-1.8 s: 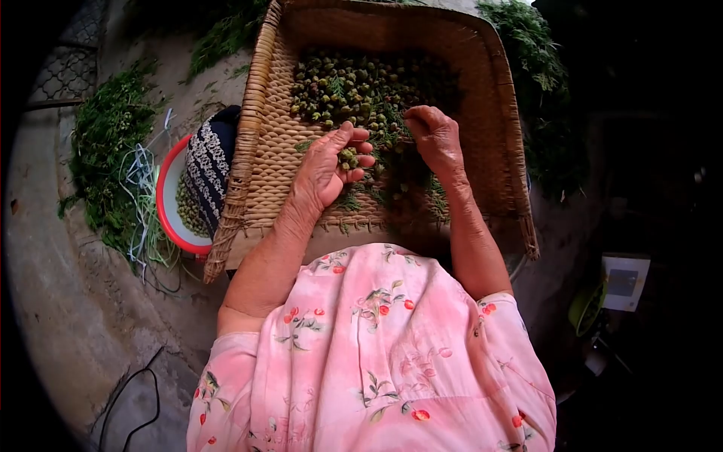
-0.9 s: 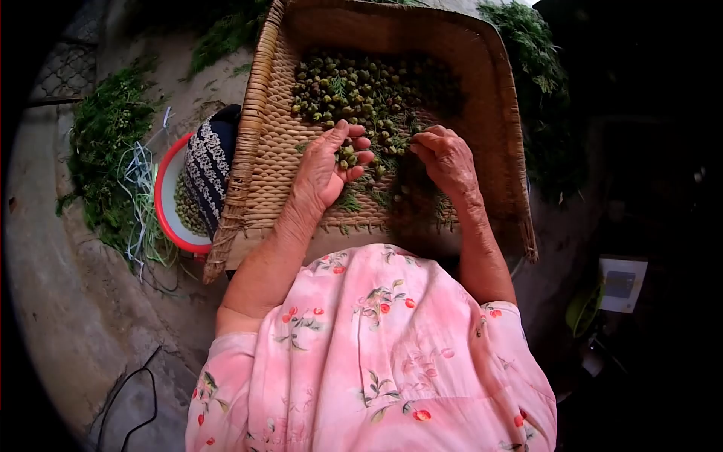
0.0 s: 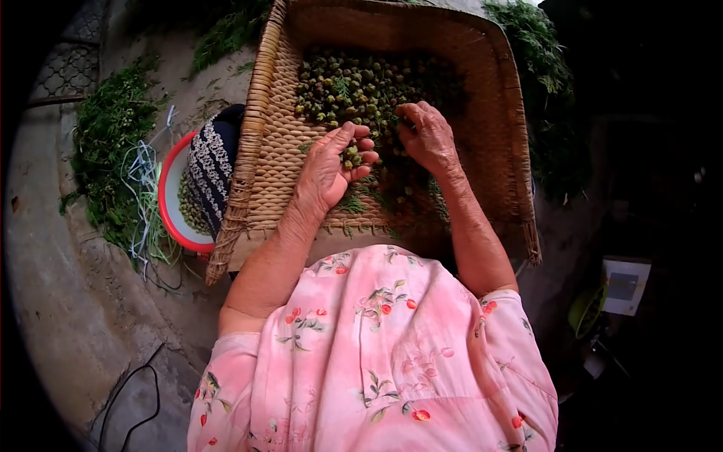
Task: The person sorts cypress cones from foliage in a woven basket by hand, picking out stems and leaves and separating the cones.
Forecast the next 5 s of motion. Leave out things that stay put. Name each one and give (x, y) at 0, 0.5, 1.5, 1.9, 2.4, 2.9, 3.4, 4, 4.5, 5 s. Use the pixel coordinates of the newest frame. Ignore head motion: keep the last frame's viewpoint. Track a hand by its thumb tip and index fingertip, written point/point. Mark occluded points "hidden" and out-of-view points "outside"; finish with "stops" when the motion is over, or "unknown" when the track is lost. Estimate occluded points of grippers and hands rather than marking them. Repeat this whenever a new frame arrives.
right hand: (402, 125)/(401, 113) (404, 127)/(404, 117) (384, 133)/(388, 121) (419, 133)/(416, 124) (402, 126)/(401, 114) (406, 131)/(399, 120) (390, 128)/(391, 118) (404, 127)/(408, 121) (392, 130)/(392, 122) (376, 130)/(372, 126)

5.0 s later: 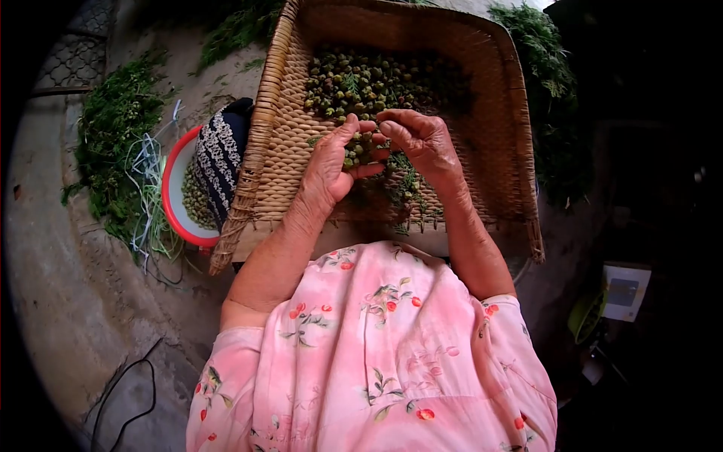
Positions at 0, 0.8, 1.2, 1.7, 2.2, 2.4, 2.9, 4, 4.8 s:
handful of green cypress cones: (357, 149) (354, 150) (360, 151) (357, 150) (349, 145) (348, 145) (352, 149) (362, 167) (341, 145)
left hand: (353, 115)/(371, 126) (350, 112)/(366, 127) (356, 114)/(373, 127) (350, 112)/(369, 126) (342, 111)/(358, 120) (340, 111)/(355, 119) (347, 113)/(364, 123) (378, 139)/(377, 145) (340, 110)/(351, 124)
right hand: (385, 125)/(381, 120) (414, 156)/(415, 142) (403, 145)/(401, 132) (404, 148)/(396, 139) (387, 157)/(392, 146) (385, 162)/(391, 150) (395, 146)/(388, 138) (398, 151)/(394, 138) (384, 182)/(385, 173)

